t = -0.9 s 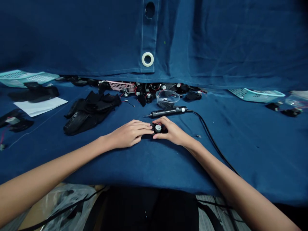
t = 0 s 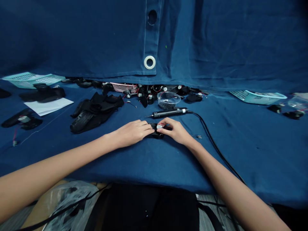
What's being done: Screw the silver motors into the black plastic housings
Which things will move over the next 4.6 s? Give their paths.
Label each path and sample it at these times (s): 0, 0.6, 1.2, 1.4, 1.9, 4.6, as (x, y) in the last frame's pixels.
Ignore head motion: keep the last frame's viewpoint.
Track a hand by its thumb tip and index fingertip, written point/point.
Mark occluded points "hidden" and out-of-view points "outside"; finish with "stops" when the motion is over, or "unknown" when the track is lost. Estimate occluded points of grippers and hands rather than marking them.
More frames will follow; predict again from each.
left hand: (147, 133)/(154, 132) (156, 130)/(157, 129) (144, 133)/(150, 126) (149, 138)/(153, 130) (153, 136)/(156, 129) (148, 134)/(152, 127)

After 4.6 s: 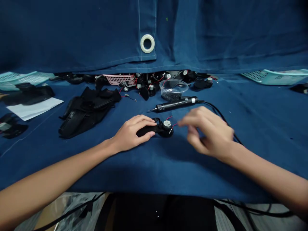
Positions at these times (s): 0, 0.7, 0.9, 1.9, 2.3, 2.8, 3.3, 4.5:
black oval plastic housing: (153, 129) (157, 129) (158, 129) (160, 129) (159, 129) (159, 130) (158, 130) (158, 121)
silver motor with wires: (167, 124) (168, 123) (168, 123) (168, 125) (168, 125) (168, 124) (168, 124) (173, 121)
left hand: (154, 133)/(158, 125) (158, 134)/(162, 126) (158, 135)/(162, 126) (153, 136)/(164, 128) (146, 133)/(163, 131) (144, 134)/(164, 130) (144, 133)/(163, 130) (151, 132)/(158, 118)

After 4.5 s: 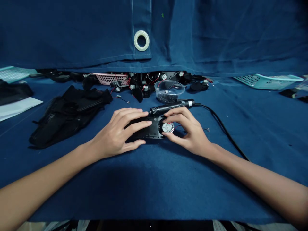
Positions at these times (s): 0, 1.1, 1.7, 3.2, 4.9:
black oval plastic housing: (151, 128) (148, 129) (149, 131) (149, 134) (143, 134)
silver motor with wires: (168, 128) (165, 130) (162, 128) (160, 130) (159, 131)
left hand: (143, 141)/(150, 124) (140, 140)/(152, 133) (141, 140)/(150, 133) (142, 142)/(153, 136) (125, 116)/(129, 111)
right hand: (165, 134)/(164, 122) (162, 136)/(162, 126) (162, 136)/(161, 126) (160, 137)/(159, 129) unknown

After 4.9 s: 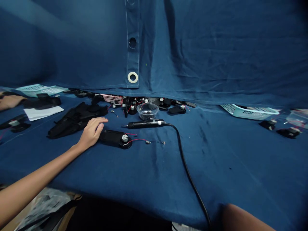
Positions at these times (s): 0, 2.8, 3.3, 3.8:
black oval plastic housing: (114, 139) (114, 139) (115, 141) (116, 146)
left hand: (102, 125)/(108, 122) (101, 127)/(108, 125) (110, 133)/(117, 132) (118, 138)/(123, 139)

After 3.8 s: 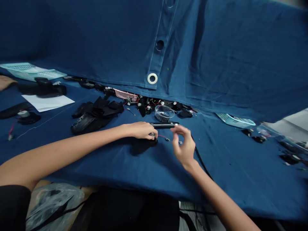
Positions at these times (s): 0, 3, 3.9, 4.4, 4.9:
black corded electric screwdriver: (165, 126) (177, 127) (181, 127) stops
left hand: (154, 139)/(156, 140) (163, 110)/(162, 110) (166, 117)/(163, 116) (164, 117)/(163, 116) (166, 114)/(166, 115)
right hand: (177, 133)/(177, 126) (178, 122)/(180, 127) unknown

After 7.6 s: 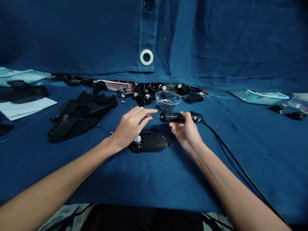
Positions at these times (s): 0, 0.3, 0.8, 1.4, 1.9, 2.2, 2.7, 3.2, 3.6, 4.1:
black corded electric screwdriver: (181, 117) (181, 118) (181, 118) (180, 119) (180, 118) (180, 118) (181, 118) (181, 118) (181, 119) (191, 112)
tiny black screw: hidden hidden hidden hidden hidden hidden (151, 117) (151, 117) (151, 117) (159, 111)
left hand: (152, 118)/(158, 112) (152, 119)/(158, 113) (150, 119)/(156, 112) (150, 120)/(156, 113) (151, 120)/(157, 114) (153, 121)/(157, 112) (149, 118)/(149, 116) (149, 118)/(149, 117) (148, 118)/(149, 118) (147, 143)/(147, 119)
right hand: (181, 113)/(175, 117) (181, 113)/(176, 117) (180, 113)/(176, 116) (180, 114)/(175, 118) (180, 114)/(174, 118) (180, 113)/(175, 118) (180, 112)/(175, 118) (181, 113)/(176, 118) (180, 113)/(175, 118) (193, 106)/(186, 111)

